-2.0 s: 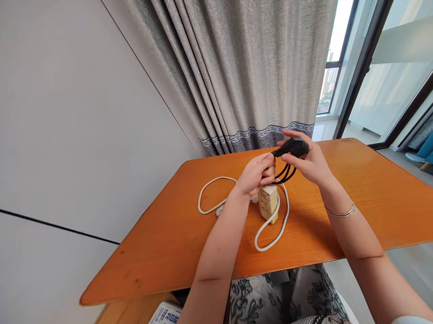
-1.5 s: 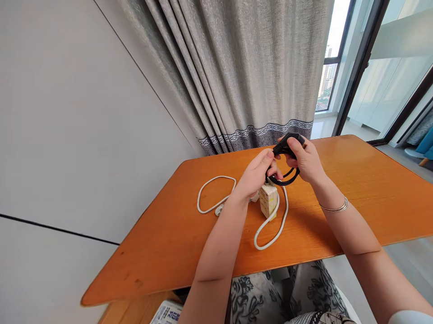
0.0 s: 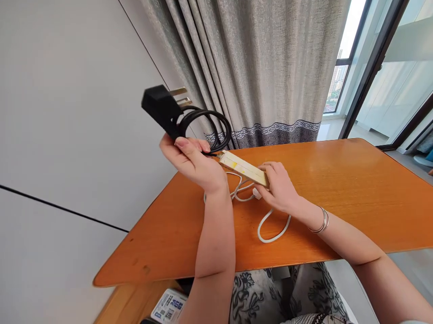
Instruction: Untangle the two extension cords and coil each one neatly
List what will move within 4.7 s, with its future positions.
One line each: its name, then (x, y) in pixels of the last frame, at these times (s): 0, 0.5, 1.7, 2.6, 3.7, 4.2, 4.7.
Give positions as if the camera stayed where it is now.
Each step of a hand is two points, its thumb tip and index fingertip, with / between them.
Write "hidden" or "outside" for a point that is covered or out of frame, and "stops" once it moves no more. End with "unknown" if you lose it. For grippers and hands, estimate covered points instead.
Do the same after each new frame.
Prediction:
beige power strip with black cord: (244, 168) (269, 164) (303, 138) (302, 138) (340, 153) (343, 155) (346, 157)
left hand: (171, 132)/(182, 136) (235, 128)/(233, 137) (289, 156)/(281, 144) (290, 156)/(280, 143) (283, 154)/(282, 150) (288, 156)/(285, 153) (264, 186)/(265, 183)
right hand: (256, 184)/(254, 173) (275, 169)/(277, 140) (307, 130)/(302, 133) (306, 132)/(300, 129) (342, 151)/(353, 159) unknown

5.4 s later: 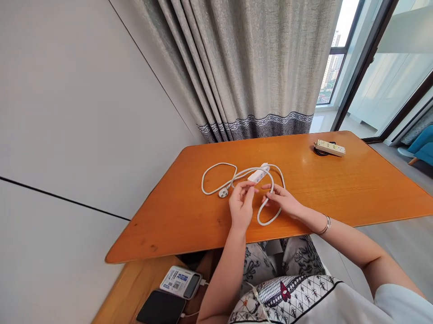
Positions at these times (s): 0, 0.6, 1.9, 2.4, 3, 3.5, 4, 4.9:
white power strip with white cord: (258, 175) (259, 177) (261, 177) (261, 177) (261, 177) (261, 177) (260, 205) (270, 200)
left hand: (253, 186)/(254, 186) (241, 196)/(242, 192) (248, 195)/(250, 191) (248, 196)/(250, 192) (246, 193)/(248, 186) (250, 193)/(265, 187) (268, 186)/(271, 187) (279, 192)/(290, 179)
right hand: (264, 194)/(262, 188) (305, 202)/(295, 197) unknown

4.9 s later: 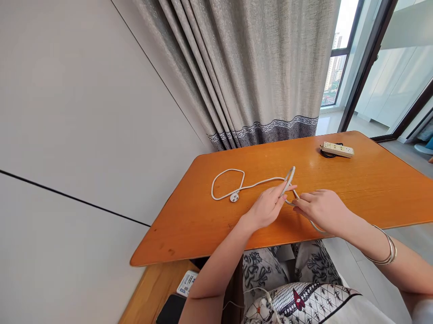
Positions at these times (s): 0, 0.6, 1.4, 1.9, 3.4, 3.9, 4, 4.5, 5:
white power strip with white cord: (279, 203) (270, 241) (280, 229) (276, 216) (280, 210) (283, 231) (284, 231) (284, 227) (288, 219)
left hand: (286, 196)/(297, 182) (281, 201)/(294, 206) (286, 192)/(287, 200) (257, 177)/(259, 190) (282, 199)/(282, 205) (256, 190)/(278, 207) (253, 193)/(276, 208) (268, 187)/(272, 204) (251, 177)/(261, 195)
right hand: (296, 206)/(298, 207) (303, 193)/(293, 185) (300, 184)/(289, 179) (310, 191)/(302, 193) (288, 218)/(277, 206) (295, 183)/(294, 195) (296, 181)/(296, 194) (309, 172)/(288, 176) (296, 183)/(285, 178)

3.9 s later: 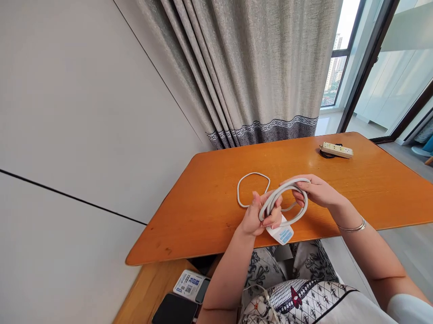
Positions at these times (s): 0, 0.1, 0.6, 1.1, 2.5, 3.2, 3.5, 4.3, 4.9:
white power strip with white cord: (281, 230) (282, 231) (282, 226) (286, 218) (266, 198) (275, 220) (284, 219) (257, 187) (288, 217)
left hand: (255, 190)/(276, 207) (252, 193)/(275, 208) (266, 187)/(271, 203) (250, 177)/(260, 195) (263, 183)/(266, 188) (267, 184)/(271, 201) (250, 175)/(257, 195) (245, 185)/(254, 186) (279, 206)/(287, 219)
right hand: (294, 183)/(293, 195) (295, 181)/(295, 194) (308, 172)/(287, 176) (295, 183)/(283, 177) (279, 219)/(266, 209) (284, 182)/(294, 194) (294, 173)/(293, 189) (281, 225)/(271, 209) (290, 196)/(292, 186)

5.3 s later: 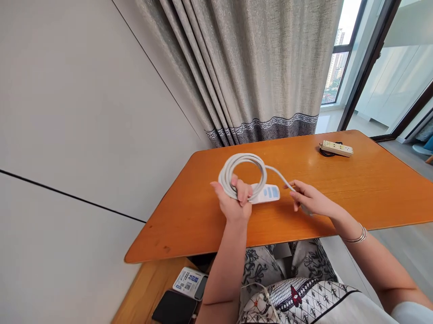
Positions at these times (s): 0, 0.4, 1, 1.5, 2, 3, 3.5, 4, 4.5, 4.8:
white power strip with white cord: (264, 193) (250, 188) (264, 191) (271, 194) (284, 214) (292, 208) (284, 207) (286, 211) (290, 180) (288, 182)
left hand: (202, 178)/(235, 188) (236, 193)/(248, 188) (253, 207)/(263, 196) (234, 189)/(255, 196) (250, 169)/(261, 180) (272, 180)/(272, 176) (265, 176)/(261, 176) (268, 177)/(264, 176) (278, 182)/(279, 182) (275, 178)/(276, 181)
right hand: (288, 193)/(281, 190) (282, 219)/(274, 194) (271, 223)/(274, 208) (273, 216)/(266, 202) (278, 183)/(268, 195) (286, 183)/(282, 185) (284, 218)/(280, 197) (298, 224)/(282, 199) (295, 165)/(293, 156) (288, 181)/(286, 175)

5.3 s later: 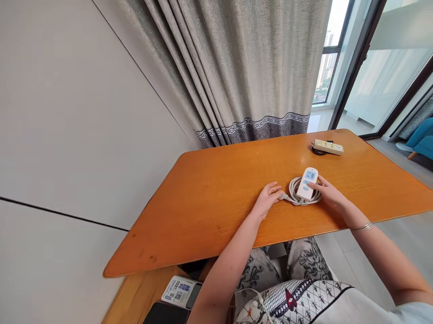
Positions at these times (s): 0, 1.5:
white power strip with white cord: (308, 184) (350, 170)
left hand: (284, 191)/(278, 184) (287, 198)/(285, 191)
right hand: (306, 182)/(306, 175) (351, 166)/(353, 159)

